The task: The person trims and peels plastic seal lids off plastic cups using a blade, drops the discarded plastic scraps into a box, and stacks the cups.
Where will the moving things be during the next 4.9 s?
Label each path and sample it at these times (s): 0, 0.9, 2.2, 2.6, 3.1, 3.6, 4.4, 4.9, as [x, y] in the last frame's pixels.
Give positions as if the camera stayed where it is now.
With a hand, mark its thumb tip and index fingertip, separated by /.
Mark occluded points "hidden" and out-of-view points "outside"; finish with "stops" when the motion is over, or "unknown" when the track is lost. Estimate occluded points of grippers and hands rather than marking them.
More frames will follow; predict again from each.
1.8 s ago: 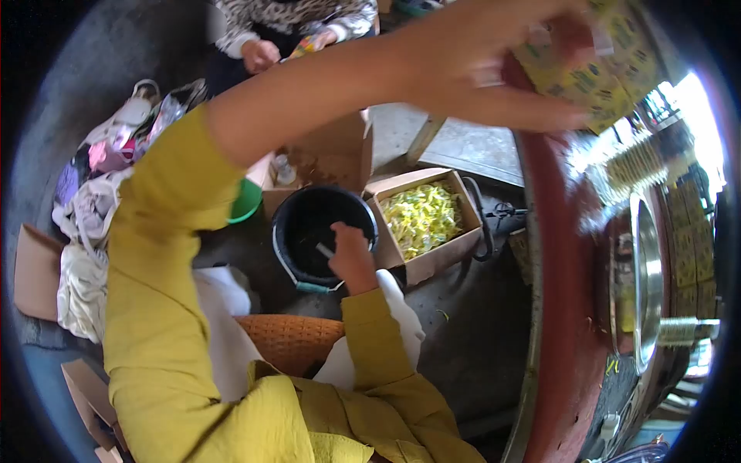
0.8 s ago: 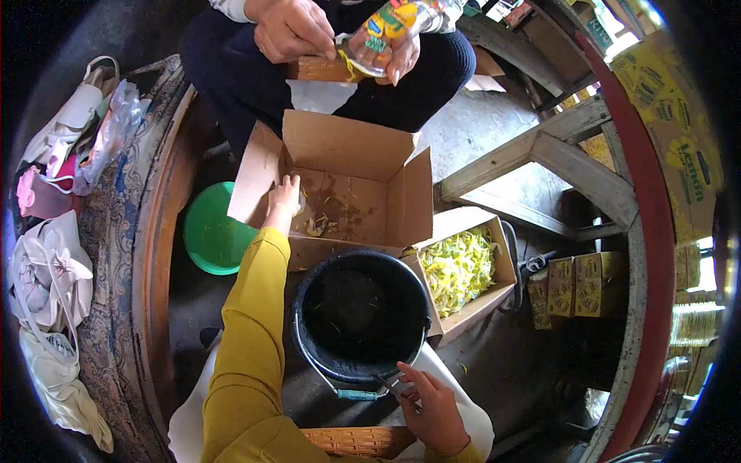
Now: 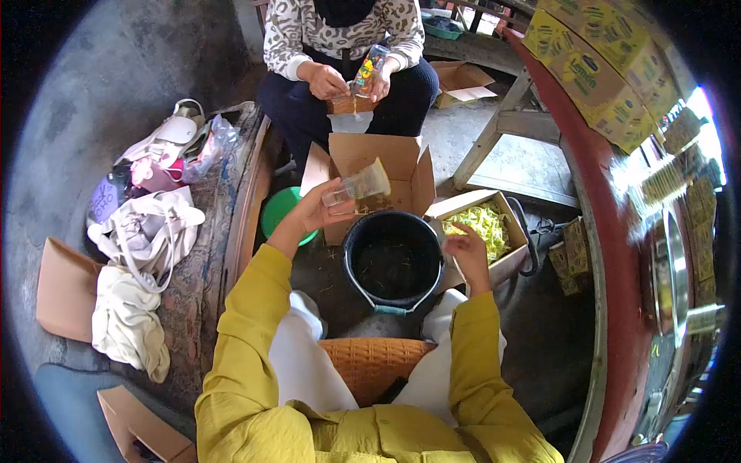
clear plastic cup with yellow lemon lid: [358, 186] [372, 242] [369, 248] [370, 251] [365, 242] [375, 236] [376, 239] [378, 241]
small metal blade: [457, 267] [416, 225] [378, 256] [378, 255] [390, 246] [405, 229] [390, 247] [387, 248]
left hand: [336, 178]/[344, 183] [385, 259]/[377, 230] [378, 266]/[372, 234] [379, 266]/[374, 237] [374, 260]/[369, 231] [389, 257]/[375, 219] [391, 254]/[368, 220] [390, 256]/[370, 223]
right hand: [445, 246]/[452, 224] [422, 241]/[429, 216] [392, 260]/[380, 253] [393, 263]/[379, 254] [409, 255]/[396, 247] [421, 240]/[413, 230] [395, 254]/[386, 240] [396, 257]/[387, 245]

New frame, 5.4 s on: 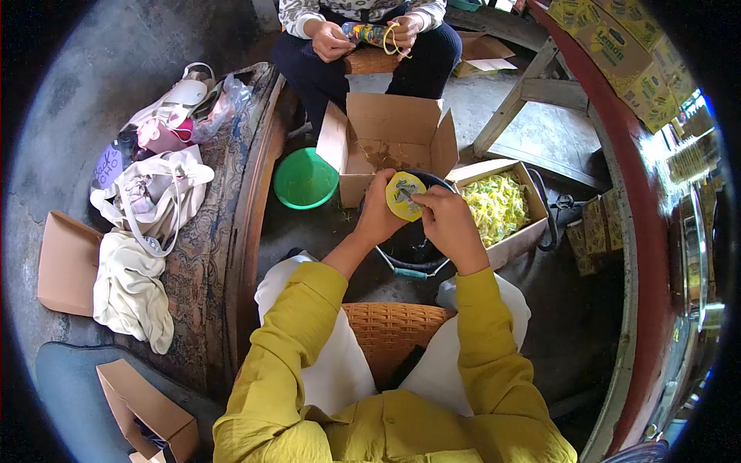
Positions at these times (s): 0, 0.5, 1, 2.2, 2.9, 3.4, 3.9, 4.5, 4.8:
clear plastic cup with yellow lemon lid: [404, 197] [401, 198] [382, 199] [380, 225] [387, 228] [391, 231] [379, 240] [401, 201] [397, 145]
small metal blade: [412, 200] [411, 203] [431, 215] [438, 202] [447, 200] [450, 198] [451, 197] [473, 181] [475, 140]
left hand: [414, 211]/[396, 175] [412, 212]/[395, 177] [393, 208]/[387, 178] [396, 226]/[398, 218] [396, 233]/[397, 218] [401, 230]/[401, 219] [394, 245]/[393, 240] [411, 211]/[401, 197] [405, 122]/[412, 135]
right hand: [428, 211]/[416, 199] [424, 213]/[414, 204] [444, 220]/[435, 211] [449, 211]/[442, 195] [459, 211]/[452, 194] [460, 211]/[454, 192] [462, 209]/[456, 192] [477, 193]/[481, 172] [474, 160]/[484, 134]

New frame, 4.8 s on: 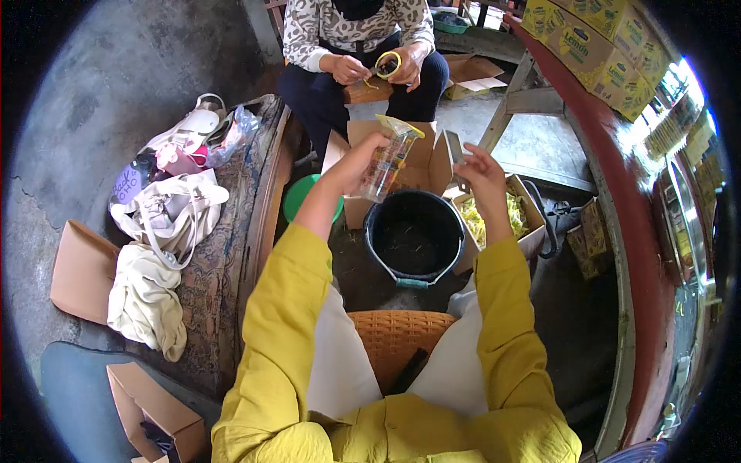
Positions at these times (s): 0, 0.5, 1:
clear plastic cup with yellow lemon lid: [387, 160] [393, 191] [391, 192]
small metal blade: [455, 150] [438, 181] [412, 185]
left hand: [391, 139]/[400, 150] [400, 214]/[384, 178] [397, 217]/[381, 180]
right hand: [456, 167]/[463, 144] [449, 185]/[445, 175] [441, 189]/[432, 181]

